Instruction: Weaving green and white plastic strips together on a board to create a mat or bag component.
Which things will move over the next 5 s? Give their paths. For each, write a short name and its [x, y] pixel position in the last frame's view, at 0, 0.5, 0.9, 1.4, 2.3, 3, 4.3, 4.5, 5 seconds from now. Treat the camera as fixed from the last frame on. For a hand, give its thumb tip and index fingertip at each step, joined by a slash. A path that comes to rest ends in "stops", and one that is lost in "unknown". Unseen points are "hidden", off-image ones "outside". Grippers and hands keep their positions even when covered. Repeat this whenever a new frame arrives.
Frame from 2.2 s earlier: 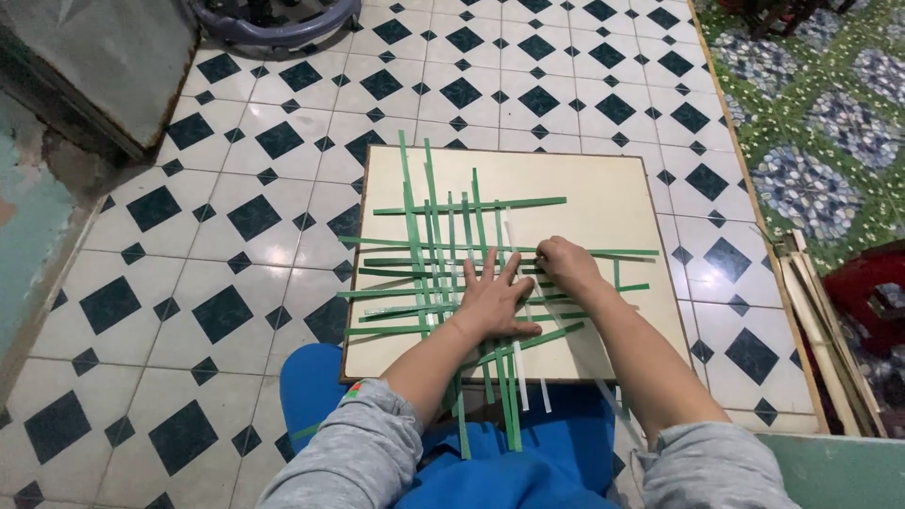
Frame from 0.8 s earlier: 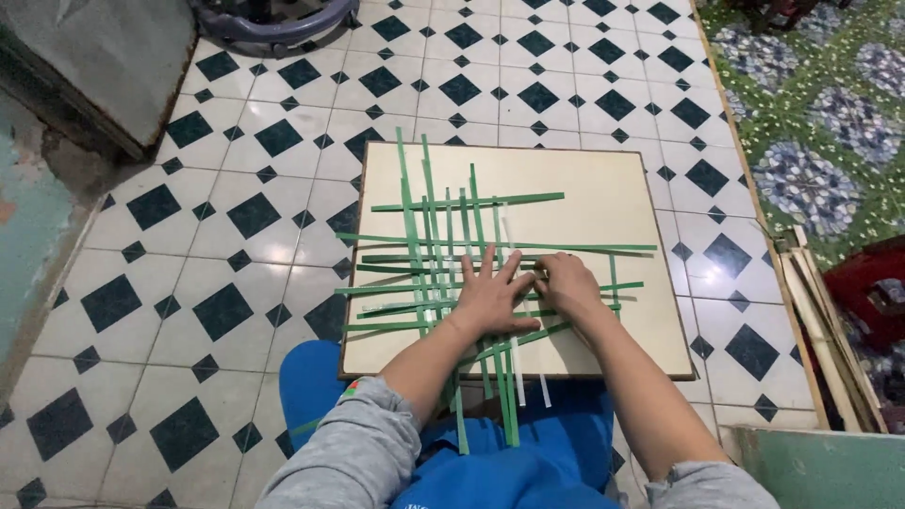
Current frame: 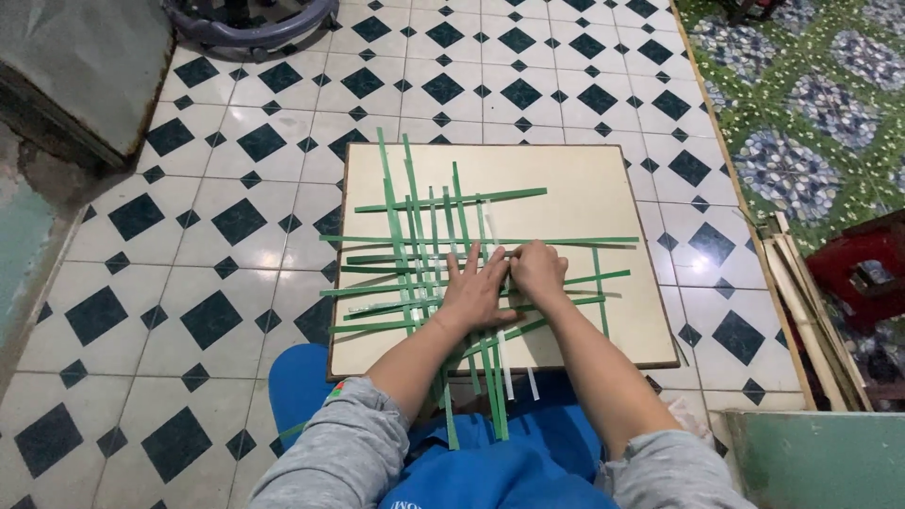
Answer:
white plastic strip: [564, 351] [565, 338] [571, 338] [570, 342] [558, 351] [547, 340] [543, 348] [546, 349] [536, 337]
left hand: [520, 315]/[508, 267] [524, 313]/[511, 271] [522, 298]/[512, 269] [503, 251]/[504, 253] [518, 249]/[510, 260] [506, 256]/[509, 258] [508, 276]/[502, 250] [522, 296]/[502, 246] [521, 297]/[502, 244]
right hand: [513, 258]/[511, 260] [514, 259]/[508, 256] [543, 280]/[546, 276] [560, 330]/[569, 312] [543, 337]/[547, 327] [544, 345]/[548, 335] [531, 352]/[544, 334] [553, 387]/[561, 363] [546, 368]/[544, 345]

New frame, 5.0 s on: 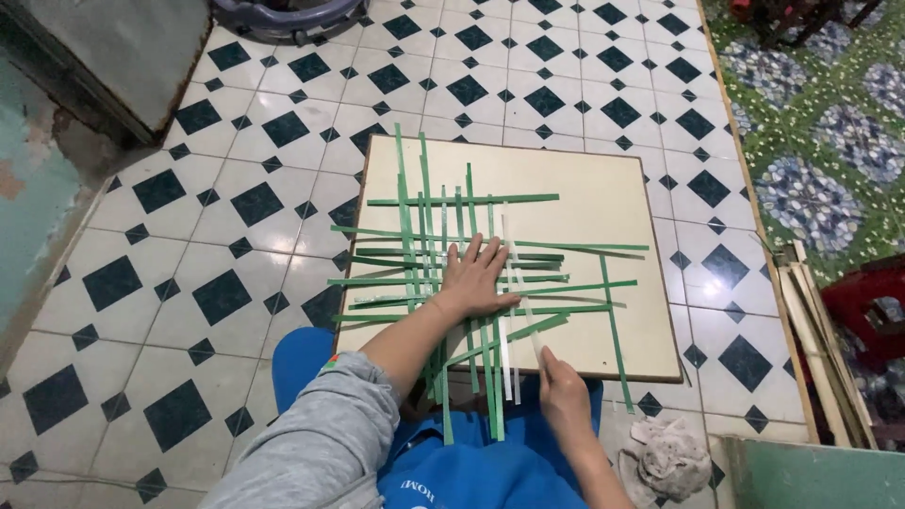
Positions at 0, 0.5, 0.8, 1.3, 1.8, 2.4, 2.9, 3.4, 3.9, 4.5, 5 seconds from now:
white plastic strip: [534, 339] [523, 325] [521, 315] stops
green plastic strip: [462, 201] [462, 201] [462, 201] [461, 196] [460, 195] [466, 211] [471, 211] [480, 230] [486, 237] [492, 230] [492, 230]
long green plastic strip: [443, 366] [438, 376] [448, 369] [448, 369] [448, 369] [448, 369] [448, 369] [448, 369] [448, 369] [441, 377] [413, 348]
left hand: [522, 297]/[509, 245] [522, 295]/[513, 255] [522, 294]/[516, 254] [524, 294]/[513, 254] [520, 294]/[512, 254] [521, 295]/[513, 252] [519, 284]/[502, 260] [514, 272]/[499, 275] [527, 268]/[514, 272] [420, 355]/[411, 330] [393, 354]/[401, 341]
right hand: [541, 371]/[542, 349] [524, 337]/[526, 321] [528, 323]/[534, 320] [518, 208]/[521, 204] [517, 206]/[510, 198] [521, 216]/[507, 213] [441, 223]/[440, 210] [455, 238]/[446, 231] [460, 243]/[452, 231] [559, 304]/[553, 293] [525, 337]/[510, 321]

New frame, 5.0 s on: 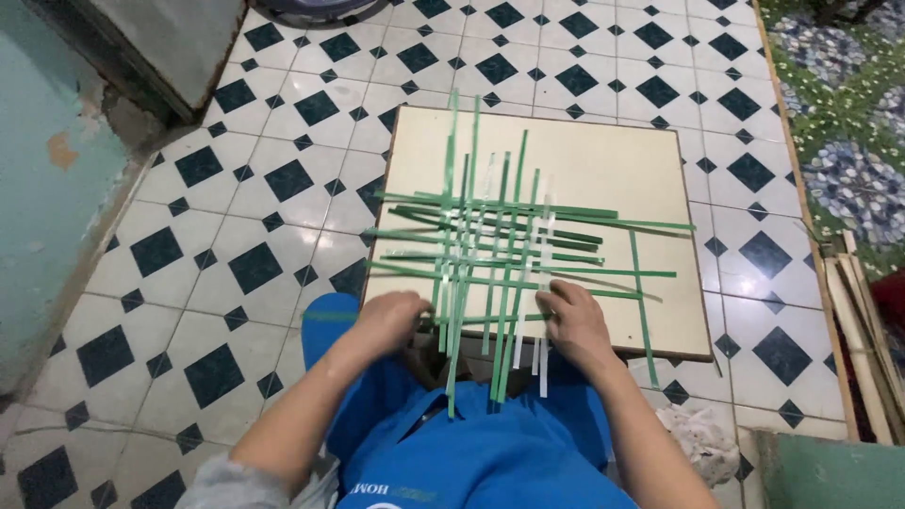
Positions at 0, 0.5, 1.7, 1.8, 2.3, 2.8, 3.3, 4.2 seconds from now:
long green plastic strip: [438, 320] [446, 311] [462, 288] [462, 288] [463, 288] [463, 288] [468, 290] [475, 278]
left hand: [418, 325]/[427, 314] [430, 328]/[454, 258] [463, 295]/[463, 246] [476, 292]/[471, 248] [500, 302]/[511, 260] [498, 289]/[511, 261] [431, 299]/[463, 251] [440, 277]/[464, 244]
right hand: [552, 314]/[537, 297] [542, 326]/[535, 268] [547, 293]/[544, 257] [563, 282]/[564, 252] [639, 333]/[653, 324] [653, 333]/[663, 321] [534, 308]/[525, 257] [543, 294]/[531, 259]

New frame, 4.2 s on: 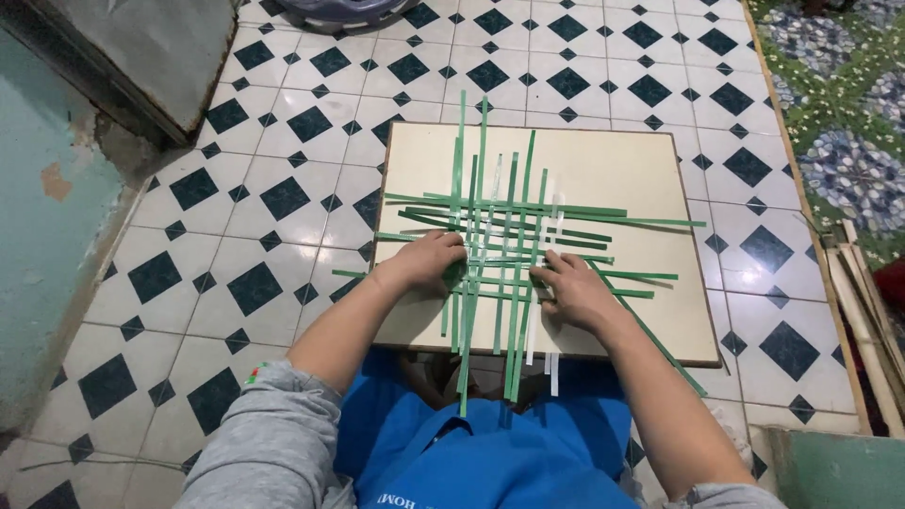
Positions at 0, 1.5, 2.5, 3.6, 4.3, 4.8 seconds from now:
green plastic strip: [645, 327] [645, 327] [645, 327] [630, 325] [693, 367] [670, 388]
left hand: [441, 294]/[464, 259] [499, 248]/[502, 196] [495, 253]/[501, 203] [536, 339]/[543, 302] [541, 361]/[555, 300] [557, 380]/[562, 313]
right hand: [547, 306]/[532, 271] [542, 308]/[529, 269] [540, 307]/[528, 268] [622, 323]/[623, 323] [691, 371]/[687, 362] [645, 377]/[636, 370]

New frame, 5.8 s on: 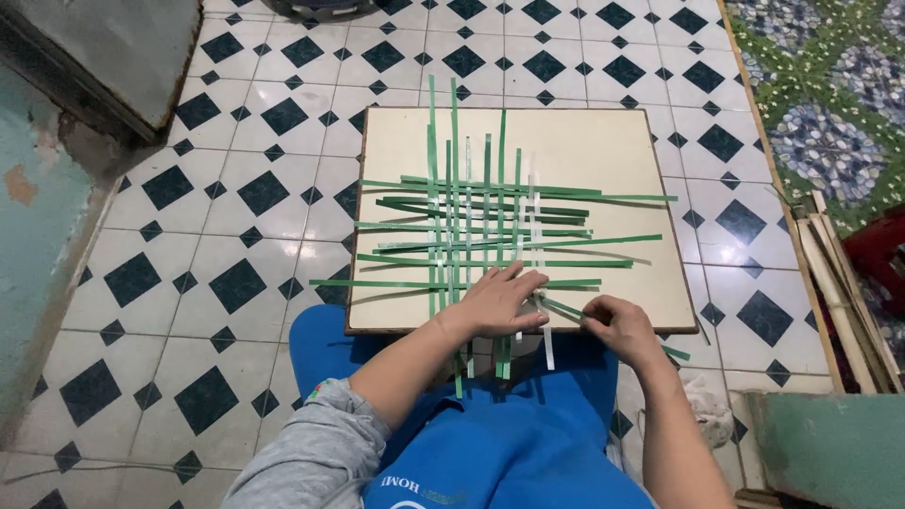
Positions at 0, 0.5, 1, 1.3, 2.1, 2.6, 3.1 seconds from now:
green plastic strip: [611, 327] [601, 305] [598, 303] [601, 301] [582, 296] stops
left hand: [550, 318]/[547, 281] [552, 332]/[551, 278] [494, 320]/[510, 294] [495, 322]/[512, 292] [496, 324]/[518, 296] [506, 308]/[507, 294] [509, 303]/[505, 295]
right hand: [583, 324]/[581, 314] [568, 307]/[568, 299] [573, 309]/[569, 303] [583, 311]/[578, 303] [565, 298]/[564, 294] [557, 295]/[556, 292] [537, 306]/[550, 292]

